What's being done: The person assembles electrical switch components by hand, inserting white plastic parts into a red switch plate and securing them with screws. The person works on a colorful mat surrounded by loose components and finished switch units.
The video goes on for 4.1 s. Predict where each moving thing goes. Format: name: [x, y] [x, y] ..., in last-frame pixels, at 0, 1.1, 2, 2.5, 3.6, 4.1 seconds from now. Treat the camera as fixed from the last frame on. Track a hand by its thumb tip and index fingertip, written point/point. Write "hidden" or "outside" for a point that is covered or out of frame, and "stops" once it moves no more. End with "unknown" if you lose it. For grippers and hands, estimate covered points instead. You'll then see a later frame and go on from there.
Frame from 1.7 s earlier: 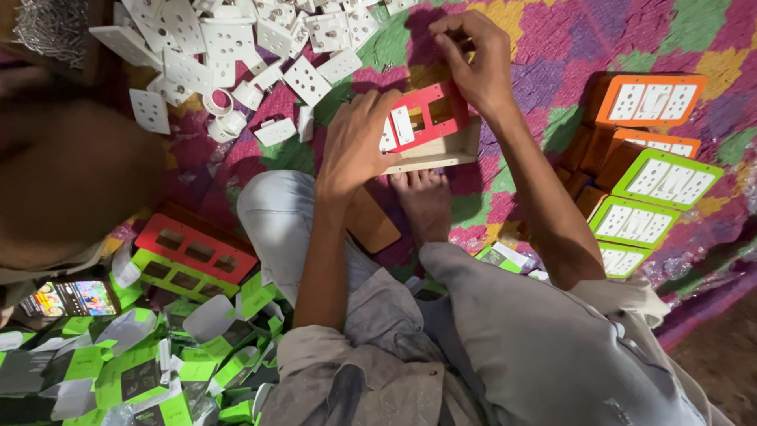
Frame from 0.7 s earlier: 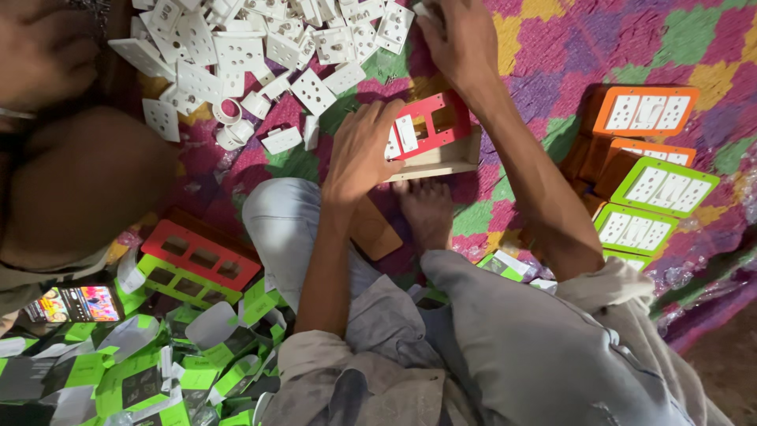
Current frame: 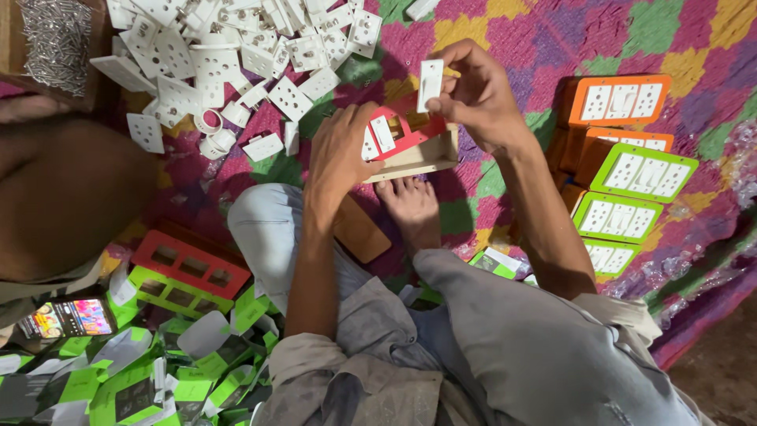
white switch module: [431, 85] [392, 147] [400, 139] [397, 130] stops
right hand: [430, 106]/[441, 70] [405, 151]/[394, 139] [405, 134]/[402, 114] [408, 147]/[414, 102] [400, 150]/[396, 111] [399, 151]/[394, 112]

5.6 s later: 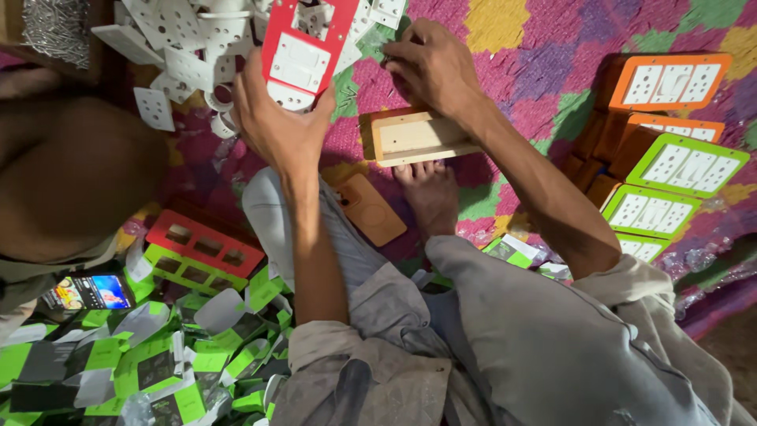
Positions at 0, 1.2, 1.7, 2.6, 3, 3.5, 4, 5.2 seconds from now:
red switch plate: [304, 50] [302, 50] [322, 54] [352, 56] [384, 74] [386, 76] [388, 79] [390, 88]
white switch module: [303, 53] [302, 50] [323, 52] [353, 57] [387, 75] [390, 76] [391, 79] [395, 88]
left hand: [328, 81]/[258, 46] [329, 81]/[260, 49] [345, 84]/[278, 44] [365, 89]/[315, 44] [398, 108]/[353, 49] [396, 108]/[361, 55] [400, 115]/[365, 56] [389, 115]/[368, 63]
right hand: [389, 67]/[385, 49] [406, 74]/[402, 57] [361, 95]/[354, 85] [395, 89]/[396, 80] [393, 72]/[400, 58] [395, 74]/[400, 61] [389, 76]/[395, 64] [394, 84]/[414, 59]

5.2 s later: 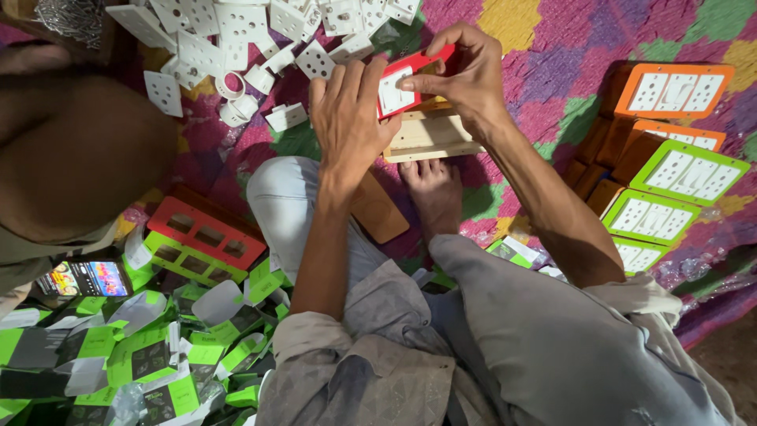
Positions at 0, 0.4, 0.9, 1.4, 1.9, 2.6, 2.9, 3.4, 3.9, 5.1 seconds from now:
red switch plate: [400, 85] [397, 81] [398, 86] [399, 89] [398, 92] [399, 102] [399, 102] [405, 98] [406, 97] [327, 53]
white switch module: [405, 85] [399, 85] [403, 88] [405, 90] [402, 89] [403, 105] [403, 105] [411, 97] [413, 97] [323, 54]
left hand: [397, 112]/[380, 59] [407, 114]/[376, 60] [411, 109]/[382, 57] [413, 110]/[385, 58] [424, 101]/[380, 68] [415, 103]/[379, 85] [407, 97]/[382, 84] [415, 131]/[386, 68] [423, 113]/[393, 65] [342, 62]/[293, 47]
right hand: [403, 81]/[425, 57] [403, 84]/[410, 70] [406, 84]/[415, 65] [407, 86]/[413, 65] [405, 88]/[407, 60] [409, 95]/[411, 76] [413, 97]/[413, 77] [427, 80]/[432, 53] [411, 88]/[413, 73] [376, 95]/[367, 83]

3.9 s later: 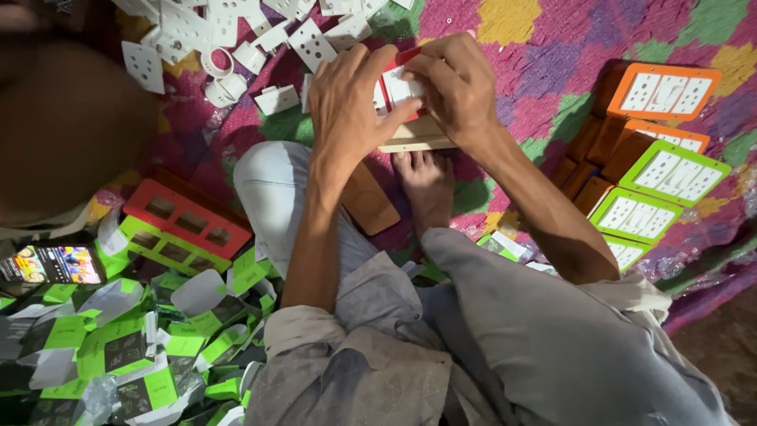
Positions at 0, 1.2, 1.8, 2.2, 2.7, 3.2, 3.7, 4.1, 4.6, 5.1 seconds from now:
red switch plate: [402, 85] [321, 34] [368, 48] [381, 59] [384, 64] [385, 72] [388, 72] [397, 58] [400, 42] [281, 16]
white switch module: [409, 85] [318, 34] [371, 48] [384, 60] [389, 65] [390, 74] [393, 74] [402, 59] [399, 43] outside
left hand: [418, 103]/[391, 50] [337, 44]/[286, 25] [382, 65]/[341, 29] [395, 76]/[363, 36] [394, 80]/[366, 37] [392, 89]/[368, 58] [395, 89]/[372, 64] [400, 90]/[362, 20] [408, 88]/[376, 22] [258, 45]/[292, 8]
right hand: [408, 76]/[411, 60] [370, 83]/[362, 69] [419, 79]/[420, 71] [404, 56]/[399, 48] [401, 52]/[398, 45] [398, 61]/[399, 53] [397, 56]/[418, 43] [443, 3]/[436, 14] outside [420, 95]/[425, 99]

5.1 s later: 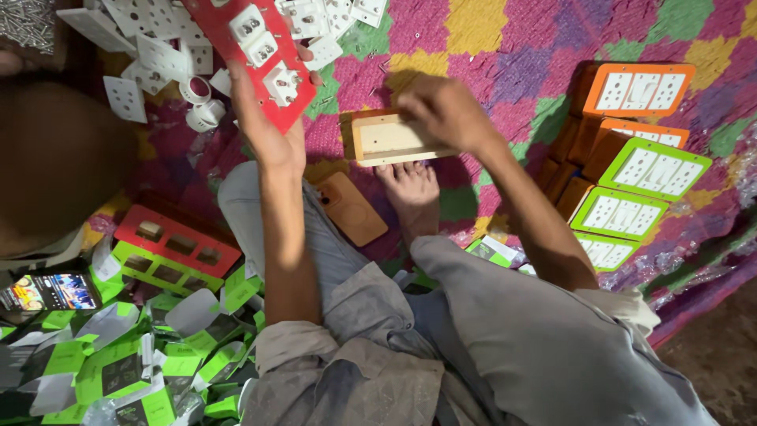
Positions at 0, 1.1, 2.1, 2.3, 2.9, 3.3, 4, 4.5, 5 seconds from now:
red switch plate: [253, 43] [316, 44] [363, 54] [364, 54] [363, 55] [352, 54] [348, 60] [351, 66] [346, 68]
white switch module: [247, 26] [316, 32] [363, 48] [364, 49] [363, 49] [354, 45] [346, 52] [351, 59] [349, 64]
left hand: [232, 72]/[264, 33] [282, 63]/[329, 36] [327, 71]/[369, 60] [327, 71]/[368, 59] [327, 75]/[366, 65] [323, 69]/[356, 60] [315, 72]/[351, 65] [318, 77]/[348, 63] [316, 93]/[349, 79]
right hand: [400, 107]/[406, 110] [397, 43]/[400, 39] [391, 50]/[387, 37] [390, 53]/[386, 43] [389, 53]/[391, 41] [378, 55]/[383, 43] [372, 57]/[376, 45] [367, 59]/[380, 60] [374, 71]/[382, 61]

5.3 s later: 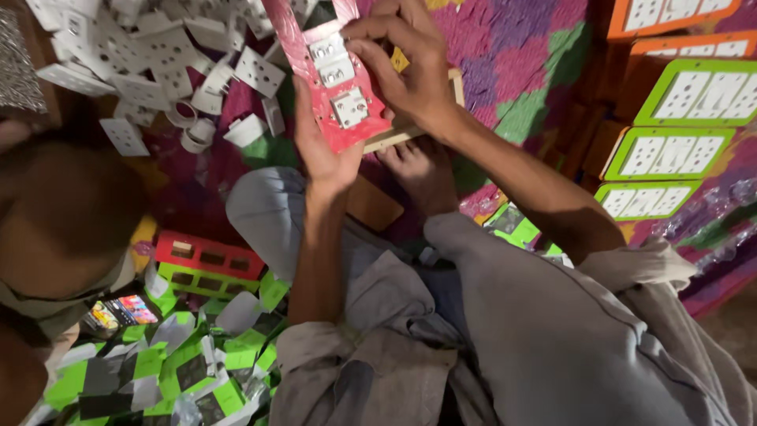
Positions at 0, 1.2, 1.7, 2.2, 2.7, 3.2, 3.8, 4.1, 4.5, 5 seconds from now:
red switch plate: [329, 59] [333, 63] [314, 59] [313, 58] [312, 59] [320, 59] [326, 58] [330, 57] [349, 59] [220, 80]
white switch module: [326, 50] [329, 51] [308, 48] [308, 47] [308, 48] [317, 50] [324, 47] [333, 42] [351, 60] [221, 78]
left hand: [295, 84]/[329, 58] [292, 84]/[328, 55] [275, 85]/[314, 56] [274, 84]/[317, 57] [273, 85]/[322, 56] [283, 84]/[318, 54] [288, 86]/[323, 54] [326, 82]/[327, 40] [349, 73]/[318, 39] [227, 81]/[213, 70]
right hand: [356, 43]/[354, 33] [351, 43]/[355, 32] [350, 75]/[343, 38] [352, 70]/[353, 34] [349, 67]/[352, 44] [344, 71]/[352, 51] [366, 68]/[366, 23] [363, 71]/[361, 29] [373, 71]/[359, 31] [397, 11]/[395, 10]

